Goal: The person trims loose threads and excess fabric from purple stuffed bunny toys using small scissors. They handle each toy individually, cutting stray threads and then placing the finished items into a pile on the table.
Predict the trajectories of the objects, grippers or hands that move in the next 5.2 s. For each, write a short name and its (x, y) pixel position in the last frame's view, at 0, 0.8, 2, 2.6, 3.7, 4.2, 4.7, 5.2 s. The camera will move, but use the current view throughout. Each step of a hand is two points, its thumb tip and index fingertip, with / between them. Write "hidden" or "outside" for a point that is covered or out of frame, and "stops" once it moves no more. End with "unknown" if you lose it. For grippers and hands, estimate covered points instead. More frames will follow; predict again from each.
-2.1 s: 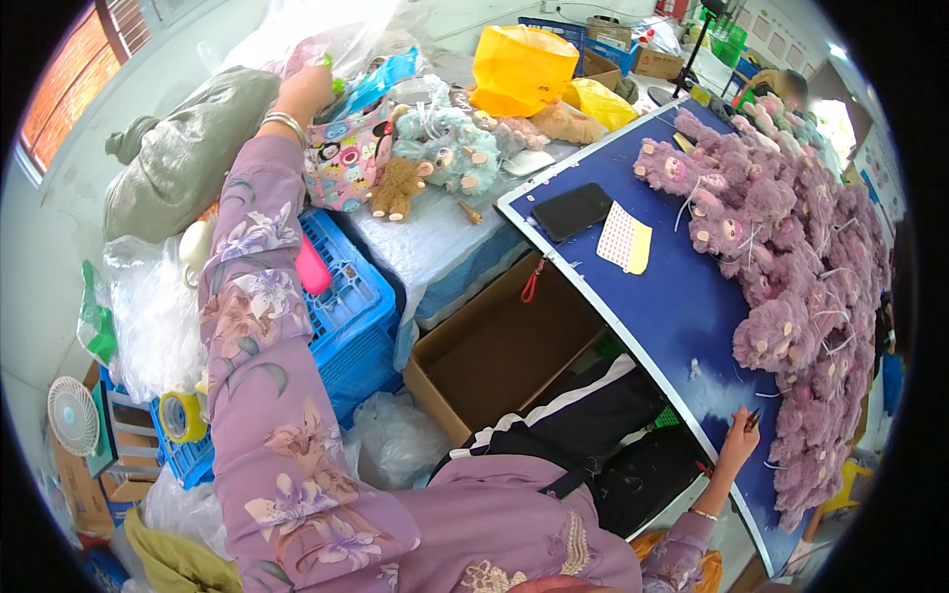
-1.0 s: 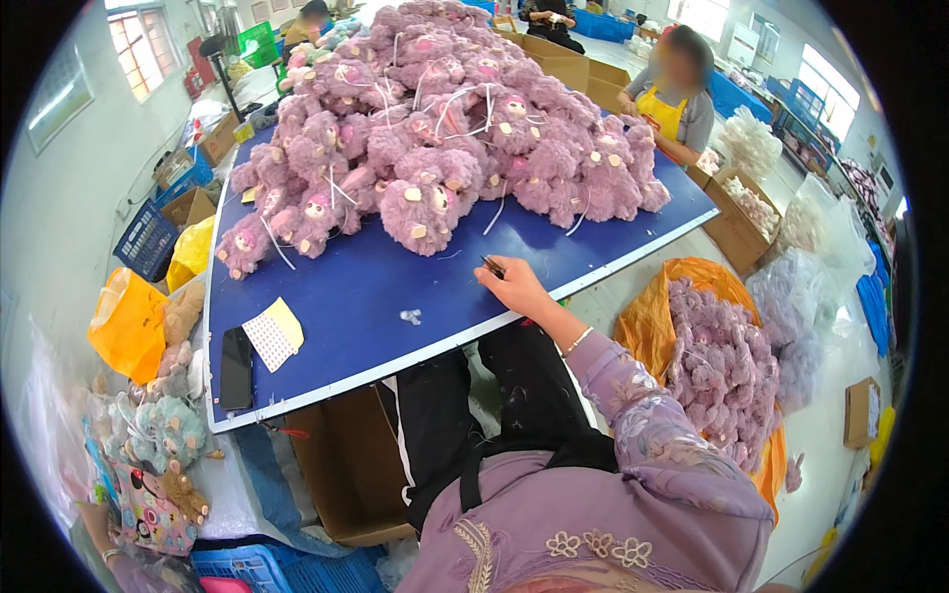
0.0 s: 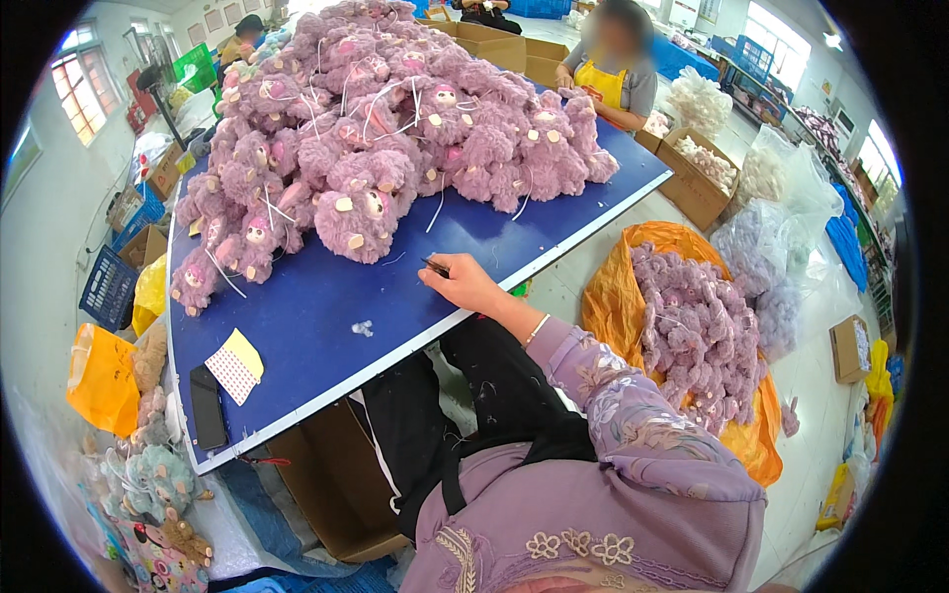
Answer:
small dark thread scissors with pink cord: (437, 268) (436, 268) (457, 256) (484, 240) (424, 261) (436, 222) (413, 234) (457, 261)
purple plush bunny with laced ear: (360, 212) (360, 212) (360, 212) (370, 218) (375, 268) (389, 228) (375, 237) (401, 277)
left hand: (98, 535)/(86, 530) (73, 513)/(65, 505) (397, 331)/(380, 353) (355, 253)/(337, 223) (380, 294)/(361, 284) (403, 275)/(377, 255) (395, 273)/(387, 249) (382, 291)/(383, 276)
right hand: (422, 275)/(434, 280) (422, 274)/(433, 277) (438, 259)/(440, 275) (468, 231)/(455, 247) (406, 275)/(412, 246) (404, 232)/(403, 217) (387, 240)/(391, 256) (434, 281)/(438, 275)

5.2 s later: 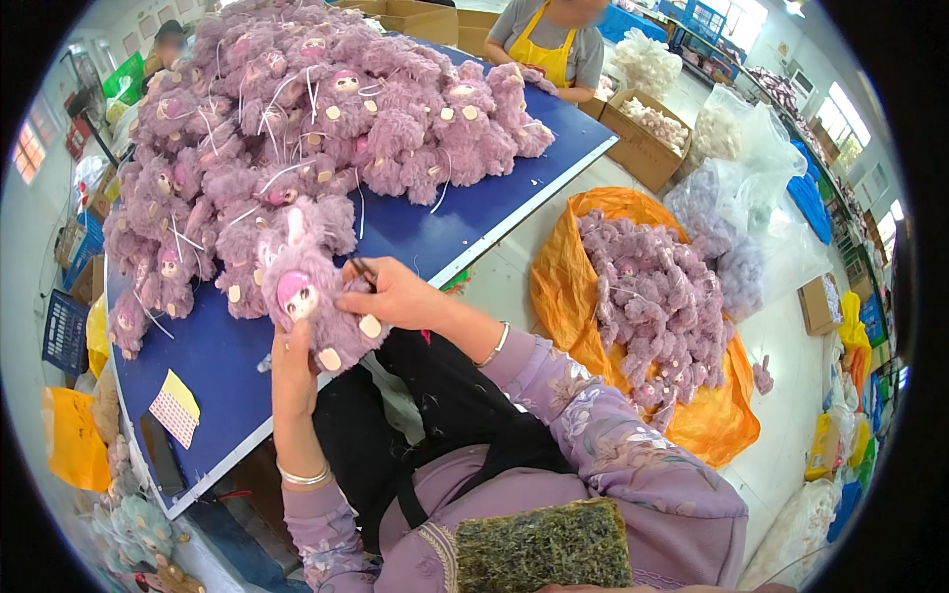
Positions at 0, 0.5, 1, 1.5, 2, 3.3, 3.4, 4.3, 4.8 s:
small dark thread scissors with pink cord: (365, 274) (352, 286) (345, 258) (376, 339) (401, 322) (381, 350) (383, 351) (419, 312) (457, 271)
purple plush bunny with laced ear: (311, 296) (312, 360) (297, 364) (302, 358) (309, 356) (307, 362) (309, 362) (359, 293) (417, 238)
left hand: (290, 318)/(294, 296) (308, 368)/(297, 340) (305, 374)/(293, 348) (326, 361)/(310, 336) (342, 374)/(330, 340) (326, 383)/(314, 355) (327, 384)/(313, 355) (364, 342)/(346, 316) (412, 305)/(393, 276)
right hand: (342, 301)/(347, 292) (331, 303)/(333, 319) (326, 262)/(321, 280) (357, 358)/(363, 342) (373, 344)/(370, 344) (367, 377)/(357, 361) (367, 377)/(356, 361) (397, 331)/(392, 317) (435, 290)/(419, 267)

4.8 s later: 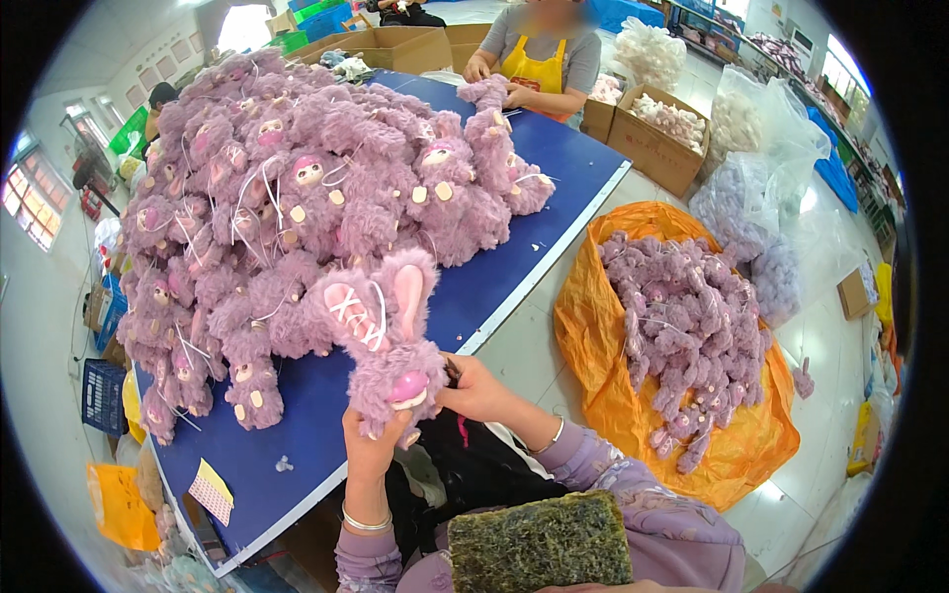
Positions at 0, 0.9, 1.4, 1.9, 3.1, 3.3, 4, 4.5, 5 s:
small dark thread scissors with pink cord: (451, 372) hidden hidden hidden hidden hidden hidden (405, 101) (411, 157)
purple plush bunny with laced ear: (393, 366) (479, 297) (495, 257) (466, 293) (439, 357) (431, 360) (402, 370) (297, 422) (300, 455)
left hand: (406, 416)/(387, 382) (431, 341)/(428, 321) (230, 294)/(281, 235) (369, 329)/(361, 277) (402, 404)/(384, 388) (398, 406)/(384, 383) (377, 410)/(346, 389) (340, 444)/(315, 425) (345, 458)/(316, 445)
right hand: (429, 395)/(411, 372) (471, 325)/(468, 280) (521, 252)/(505, 242) (488, 281)/(475, 274) (434, 354)/(436, 331) (421, 362)/(423, 352) (400, 389)/(402, 384) (392, 113)/(396, 121) (373, 93)/(376, 83)

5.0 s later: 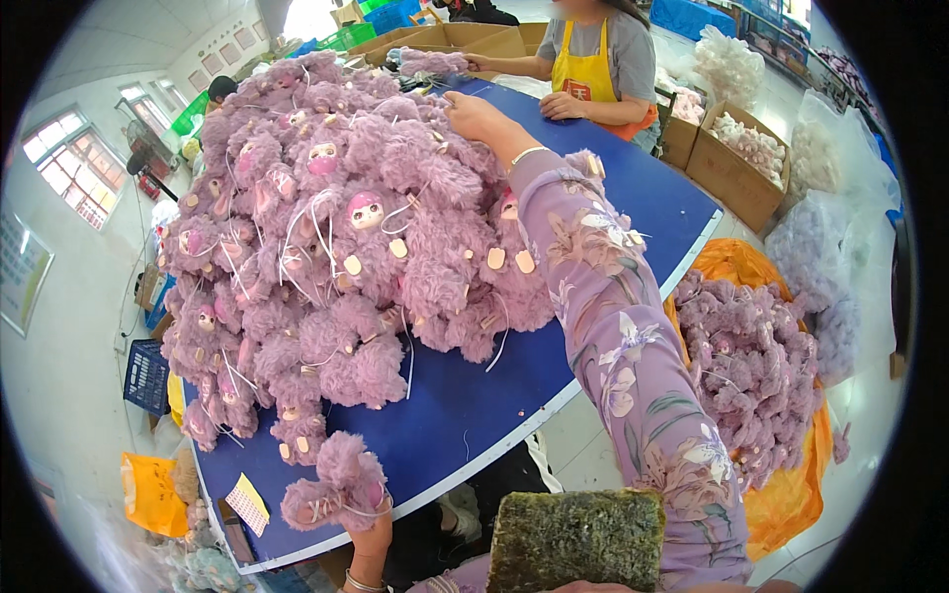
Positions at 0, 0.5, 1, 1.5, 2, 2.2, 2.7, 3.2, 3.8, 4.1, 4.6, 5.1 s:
small dark thread scissors with pink cord: (488, 205) (493, 298) (496, 392) (512, 380) (525, 377) (527, 378) (530, 379) (535, 376) (539, 372) stops
right hand: (443, 108)/(447, 95) (431, 116)/(437, 91) (491, 400)/(466, 352) (498, 388)/(484, 359) (506, 387)/(499, 375) (508, 385)/(500, 375) (510, 384)/(502, 376) (513, 381)/(505, 373) stops

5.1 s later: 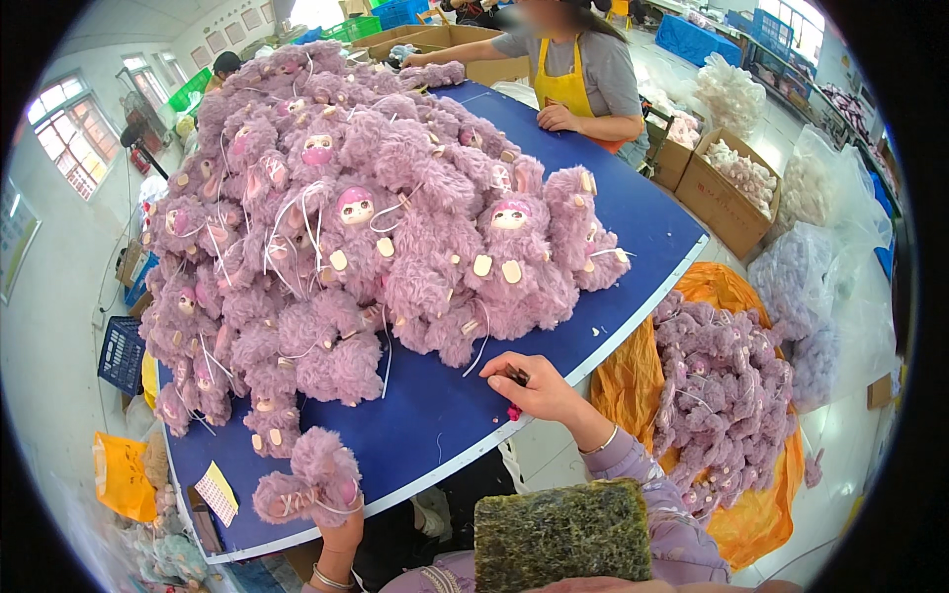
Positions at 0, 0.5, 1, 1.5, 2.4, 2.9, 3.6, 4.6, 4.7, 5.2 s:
small dark thread scissors with pink cord: (516, 375) (517, 372) (519, 368) (515, 359) (502, 431) (492, 475) (428, 533) (461, 517) (471, 515) (643, 495)
purple plush bunny with laced ear: (316, 483) (317, 483) (319, 480) (320, 484) (281, 540) (360, 527) (379, 518) (398, 505) (407, 502) (595, 452)
right hand: (492, 383)/(487, 376) (494, 380)/(487, 374) (495, 377)/(488, 371) (492, 368)/(486, 365) (493, 451)/(488, 435) (490, 459)/(450, 446) (412, 540)/(403, 530) (434, 526)/(429, 516) (444, 524)/(438, 514) (618, 490)/(613, 485)

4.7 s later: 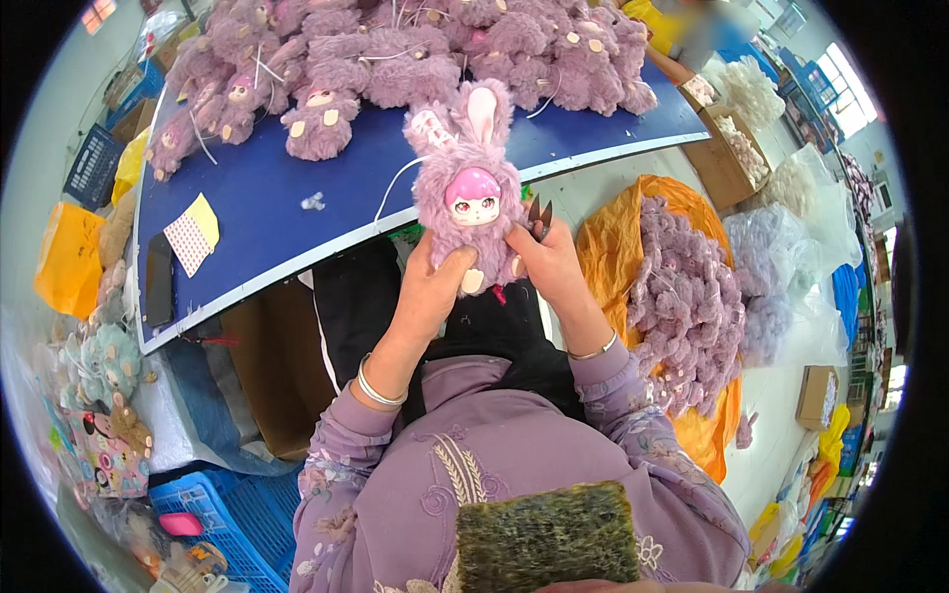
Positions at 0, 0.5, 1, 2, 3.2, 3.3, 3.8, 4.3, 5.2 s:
small dark thread scissors with pink cord: (538, 219) (681, 245) (505, 302) (520, 302) (507, 182) (471, 145) (386, 151) (423, 172) (434, 155)
purple plush bunny with laced ear: (470, 197) (649, 182) hidden hidden hidden hidden hidden hidden hidden
purple plush bunny with pink bangs: (322, 114) (322, 114) (322, 114) (322, 114) (322, 114) (322, 114) (337, 135) (344, 166) (353, 163)
dark green seaweed sheet: (546, 537) (546, 537) (546, 537) (503, 519) (526, 503) stops
left hand: (470, 249)/(466, 222) (425, 241)/(429, 218) (640, 474)/(663, 422) (474, 485)/(475, 508) (416, 227)/(426, 218) (408, 229)/(413, 226) (351, 218)/(335, 194) (388, 194)/(383, 183) (370, 177)/(377, 180)
right hand: (505, 229)/(498, 221) (663, 231)/(657, 227) (495, 316)/(492, 309) (501, 314)/(500, 313) (479, 194)/(480, 199) (447, 157)/(449, 155) (371, 173)/(365, 149) (398, 197)/(390, 177) (419, 167)/(414, 164)

